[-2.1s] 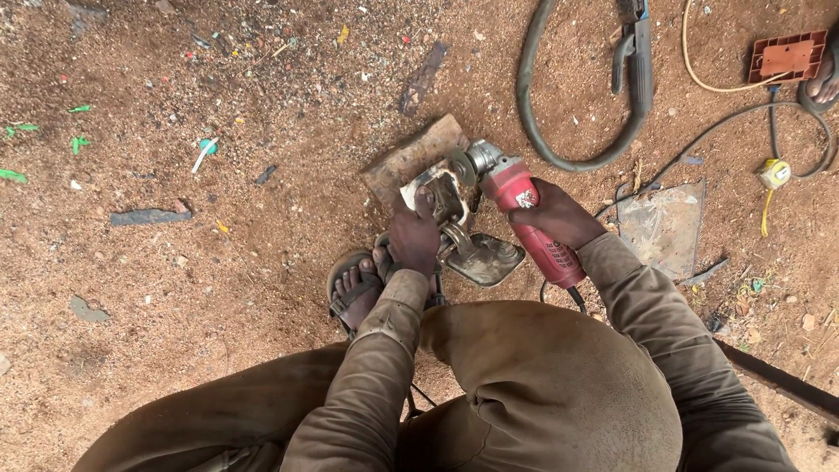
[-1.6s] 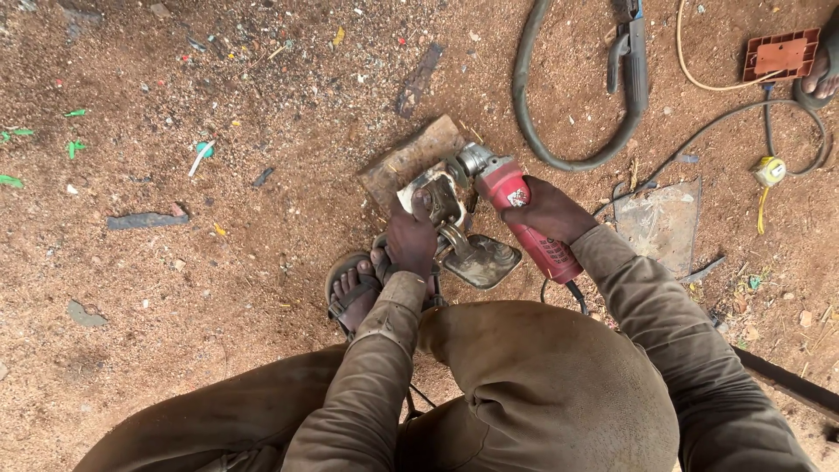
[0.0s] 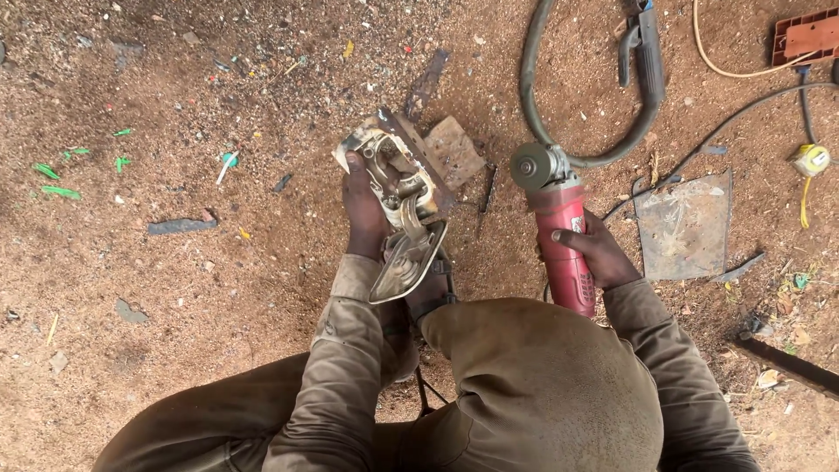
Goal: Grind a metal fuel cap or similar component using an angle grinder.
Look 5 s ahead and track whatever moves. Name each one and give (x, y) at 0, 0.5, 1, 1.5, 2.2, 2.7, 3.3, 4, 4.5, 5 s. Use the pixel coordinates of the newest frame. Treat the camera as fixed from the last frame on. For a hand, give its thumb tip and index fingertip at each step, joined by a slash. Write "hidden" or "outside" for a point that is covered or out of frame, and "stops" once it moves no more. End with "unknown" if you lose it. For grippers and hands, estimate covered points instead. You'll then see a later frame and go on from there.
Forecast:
red angle grinder: (560, 228) (548, 229) (523, 242) (519, 243) (537, 202) (508, 195) (505, 195) (516, 193) (507, 192) (508, 189)
metal fuel cap housing with hinged lid: (400, 203) (422, 210) (421, 204) (421, 208) (423, 179) stops
left hand: (346, 152)/(387, 162) (379, 175)/(388, 186) (376, 165)/(385, 175) (378, 168)/(377, 181) (404, 174)/(387, 163) (403, 179)/(390, 166) (403, 179)/(384, 160) (398, 178)/(380, 162) (391, 170)/(379, 159) (385, 164)/(380, 155)
right hand: (555, 236)/(549, 217) (538, 241)/(538, 216) (515, 258)/(514, 228) (512, 262)/(511, 232) (529, 212)/(528, 193) (494, 201)/(495, 191) (494, 206)/(496, 187) (506, 197)/(502, 187) (494, 200)/(497, 184) (498, 193)/(498, 181)

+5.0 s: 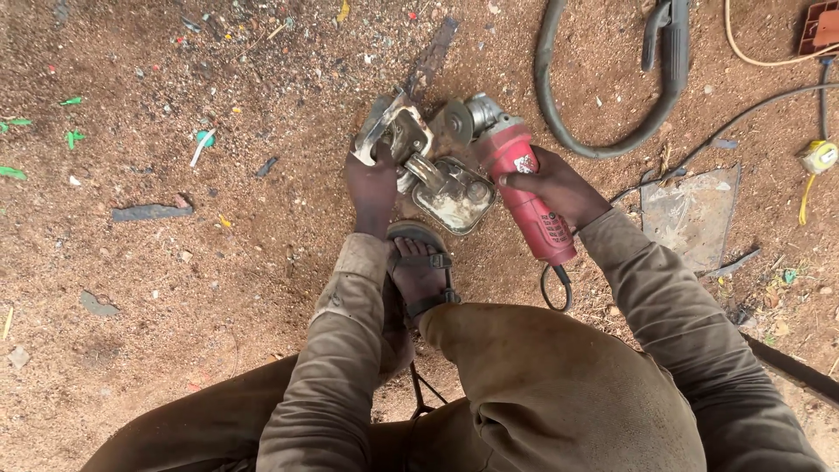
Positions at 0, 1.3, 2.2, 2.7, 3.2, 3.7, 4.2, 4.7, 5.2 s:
red angle grinder: (516, 176) (494, 200) (485, 153) (490, 170) (490, 171) (484, 153) (484, 158) (481, 148) (478, 147)
metal fuel cap housing with hinged lid: (422, 164) (401, 174) (404, 174) stops
left hand: (380, 144)/(375, 133) (372, 120)/(350, 116) (370, 122)/(351, 114) (368, 128)/(349, 122) (368, 130)/(348, 121) (369, 130)/(348, 121) (373, 130)/(352, 121) stops
right hand: (506, 181)/(504, 166) (491, 228)/(512, 178) (482, 186)/(503, 134) (478, 194)/(494, 157) (478, 194)/(496, 158) (475, 184)/(499, 136) (477, 193)/(499, 145) (474, 181)/(497, 140) (476, 178)/(500, 131)

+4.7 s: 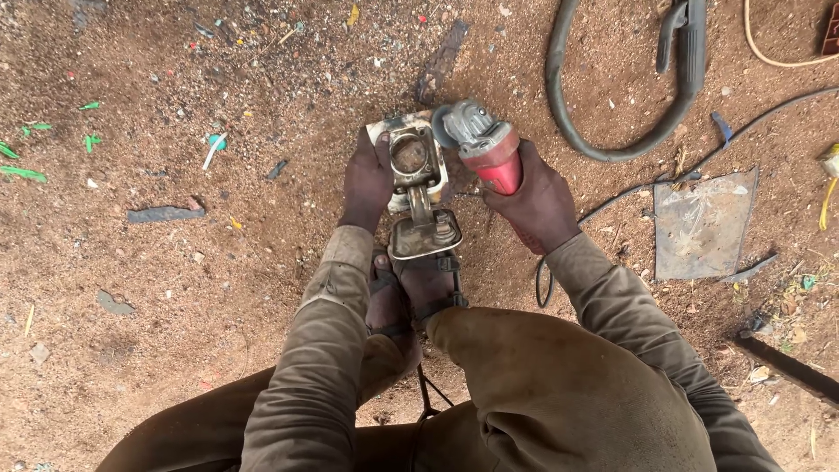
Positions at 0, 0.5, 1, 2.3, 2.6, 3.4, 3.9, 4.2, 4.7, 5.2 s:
red angle grinder: (493, 159) (490, 156) (504, 168) (508, 220) (507, 219) (514, 211) (507, 222) (510, 232) stops
right hand: (485, 193)/(509, 149) (487, 189)/(513, 140) (495, 205)/(525, 157) (499, 252)/(530, 206) (498, 251)/(526, 204) (502, 244)/(528, 200) (497, 251)/(523, 211) (498, 253)/(515, 221) (494, 249)/(509, 215) (492, 250)/(507, 220)

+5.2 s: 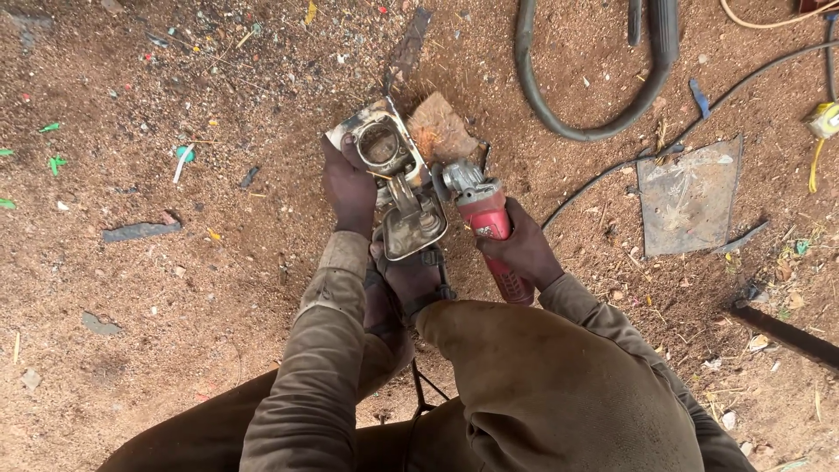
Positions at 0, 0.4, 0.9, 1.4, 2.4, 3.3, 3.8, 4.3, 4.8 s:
red angle grinder: (489, 226) (489, 222) (490, 226) (492, 221) (486, 214) (527, 214) (588, 202) (609, 213) (573, 156)
metal fuel cap housing with hinged lid: (392, 178) (392, 176) (393, 180) (391, 180) (394, 178) (399, 151) (455, 96) stops
left hand: (347, 136)/(327, 131) (348, 138)/(321, 132) (346, 139)/(320, 133) (347, 142)/(319, 135) (346, 141)/(320, 132) (342, 147)/(334, 142) (407, 142)/(408, 129) (561, 287)/(567, 234) (541, 219)/(532, 176)
right hand: (475, 242)/(489, 211) (477, 239)/(489, 209) (481, 246)/(491, 210) (482, 242)/(494, 209) (480, 243)/(505, 197) (510, 243)/(539, 211) (574, 221)/(587, 209) (618, 172)/(595, 174) (579, 152)/(558, 145)

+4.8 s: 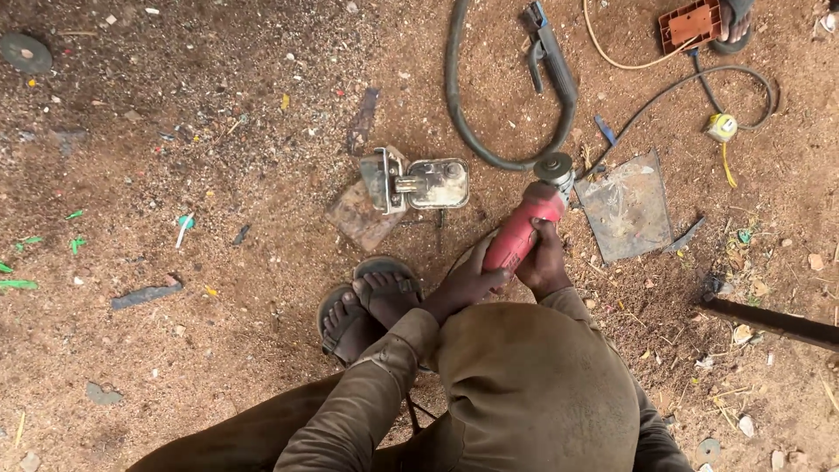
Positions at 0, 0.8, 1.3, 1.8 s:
red angle grinder: (527, 220) (586, 232) stops
metal fuel cap housing with hinged lid: (413, 184) (413, 184) (405, 193) (373, 200)
left hand: (508, 277)/(499, 240) (399, 168)/(359, 133) (364, 197)/(351, 174) (325, 189)/(347, 189)
right hand: (533, 216)/(517, 212) (575, 229)/(585, 228) (490, 197)/(496, 172) (358, 242)/(370, 182)

